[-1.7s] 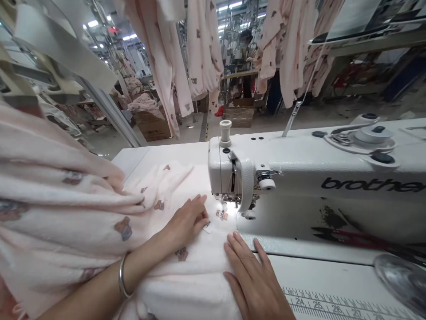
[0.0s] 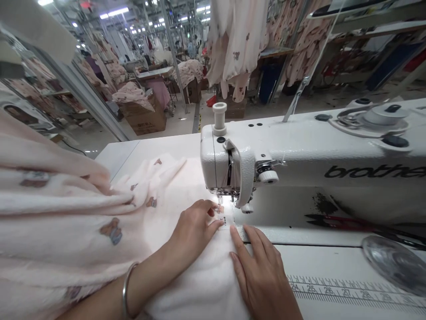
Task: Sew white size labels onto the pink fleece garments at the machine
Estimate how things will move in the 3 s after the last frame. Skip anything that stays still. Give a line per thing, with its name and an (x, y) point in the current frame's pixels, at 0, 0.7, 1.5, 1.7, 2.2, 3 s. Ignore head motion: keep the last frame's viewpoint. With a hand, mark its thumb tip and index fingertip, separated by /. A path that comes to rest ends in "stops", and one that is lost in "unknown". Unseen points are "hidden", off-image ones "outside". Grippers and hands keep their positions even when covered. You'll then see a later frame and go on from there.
white size label: (226, 220) (226, 221) (227, 222) (226, 221) (216, 207) (213, 205)
pink fleece garment with bear print: (120, 229) (118, 230) (118, 232) (118, 230) (114, 223) (115, 221)
left hand: (218, 219)/(218, 212) (214, 256)/(228, 229) (213, 255)/(227, 231) (214, 257)/(228, 232) (205, 237)/(216, 217) (204, 231)/(217, 212)
right hand: (235, 251)/(232, 229) (234, 254)/(234, 230) (234, 255)/(234, 232) (242, 239)/(240, 219) (246, 212)/(228, 202) (241, 227)/(221, 207)

